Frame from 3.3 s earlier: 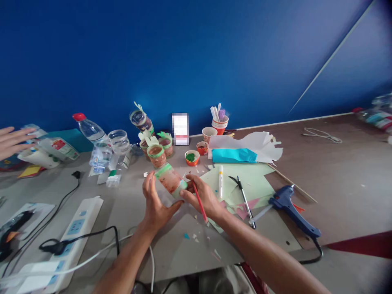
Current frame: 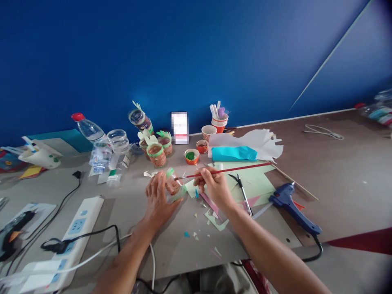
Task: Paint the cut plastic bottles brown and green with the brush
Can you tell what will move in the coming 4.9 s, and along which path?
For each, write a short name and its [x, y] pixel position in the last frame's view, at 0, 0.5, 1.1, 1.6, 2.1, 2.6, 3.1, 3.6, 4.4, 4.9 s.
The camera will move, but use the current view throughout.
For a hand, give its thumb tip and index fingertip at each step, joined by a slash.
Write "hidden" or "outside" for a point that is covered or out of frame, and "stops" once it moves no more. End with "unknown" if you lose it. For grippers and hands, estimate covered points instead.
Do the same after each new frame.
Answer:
long red paintbrush: [222, 171] [220, 171] [222, 170] [224, 172] [222, 176] [219, 178] [224, 166] stops
right hand: [202, 168]/[196, 176] [202, 166]/[196, 175] [206, 165]/[200, 172] [202, 171]/[197, 178] [197, 176]/[193, 182] [195, 177]/[191, 185] [210, 163]/[204, 171] stops

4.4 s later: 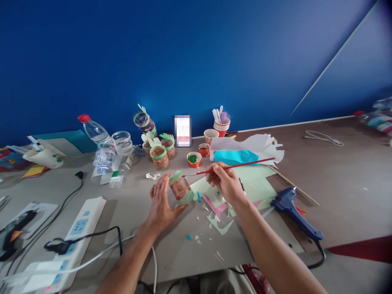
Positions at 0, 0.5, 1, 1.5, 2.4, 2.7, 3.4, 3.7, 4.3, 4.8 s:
right hand: [212, 165]/[208, 171] [212, 165]/[208, 172] [209, 167]/[205, 174] [208, 169]/[205, 176] [208, 167]/[206, 177] [207, 168]/[206, 179] [211, 166]/[207, 174] [210, 164]/[206, 173] [211, 162]/[207, 171] [213, 161]/[209, 169]

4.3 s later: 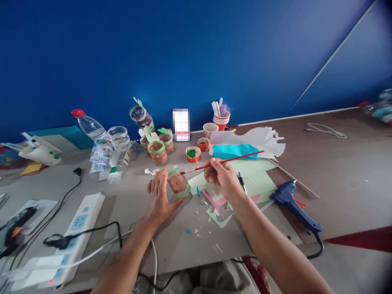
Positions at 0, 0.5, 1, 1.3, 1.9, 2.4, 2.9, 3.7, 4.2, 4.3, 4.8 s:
right hand: [210, 156]/[206, 166] [212, 155]/[208, 164] [212, 155]/[209, 164] [212, 156]/[208, 164] [211, 157]/[206, 165] [211, 158]/[207, 167] [203, 166]/[200, 175] [204, 166]/[201, 175] [208, 161]/[205, 169] stops

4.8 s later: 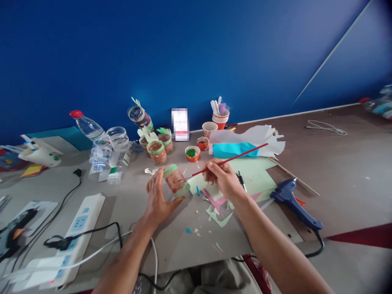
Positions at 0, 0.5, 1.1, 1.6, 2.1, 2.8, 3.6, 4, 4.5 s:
right hand: [207, 162]/[204, 170] [208, 159]/[206, 169] [207, 157]/[207, 167] [210, 155]/[208, 164] [212, 154]/[211, 164] [210, 156]/[208, 165] [209, 156]/[209, 166] [212, 154]/[210, 163] [207, 158]/[205, 169]

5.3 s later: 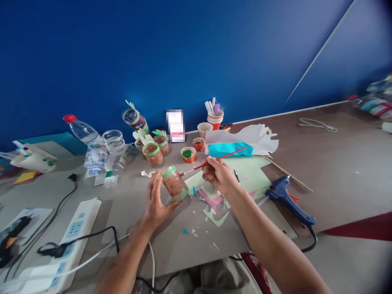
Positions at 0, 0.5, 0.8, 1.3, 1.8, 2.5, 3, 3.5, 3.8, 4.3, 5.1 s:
cut plastic bottle painted brown with green bands: [175, 185] [177, 185] [176, 186] [174, 183] [165, 181] [165, 180] [164, 182] [166, 183] [167, 181] [167, 182] [164, 181]
long red paintbrush: [213, 162] [214, 160] [213, 161] [214, 159] [219, 177] [202, 193] [199, 197] [216, 174] [219, 170] [226, 178] [230, 172]
left hand: [181, 198]/[161, 176] [182, 199]/[165, 178] [182, 200]/[164, 178] [181, 199]/[159, 175] [173, 199]/[145, 175] unknown
right hand: [205, 155]/[203, 164] [205, 154]/[205, 164] [206, 154]/[205, 164] [211, 150]/[209, 160] [193, 169]/[187, 167] [175, 188]/[173, 180] [174, 193]/[177, 176] [194, 170]/[189, 173] [198, 167]/[194, 173] [193, 175]/[191, 183] [197, 170]/[197, 180]

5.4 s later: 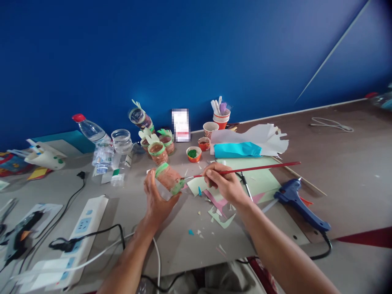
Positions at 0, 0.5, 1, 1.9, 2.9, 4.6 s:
long red paintbrush: [238, 171] [236, 173] [236, 170] [236, 169] [240, 168] [230, 165]
left hand: [180, 190]/[154, 171] [180, 190]/[155, 171] [181, 193]/[156, 172] [181, 195]/[157, 173] [183, 193]/[160, 172] [182, 199]/[157, 172]
right hand: [206, 170]/[204, 179] [205, 173]/[204, 182] [208, 170]/[207, 177] [211, 171]/[210, 179] [210, 170]/[210, 178] [212, 163]/[211, 169]

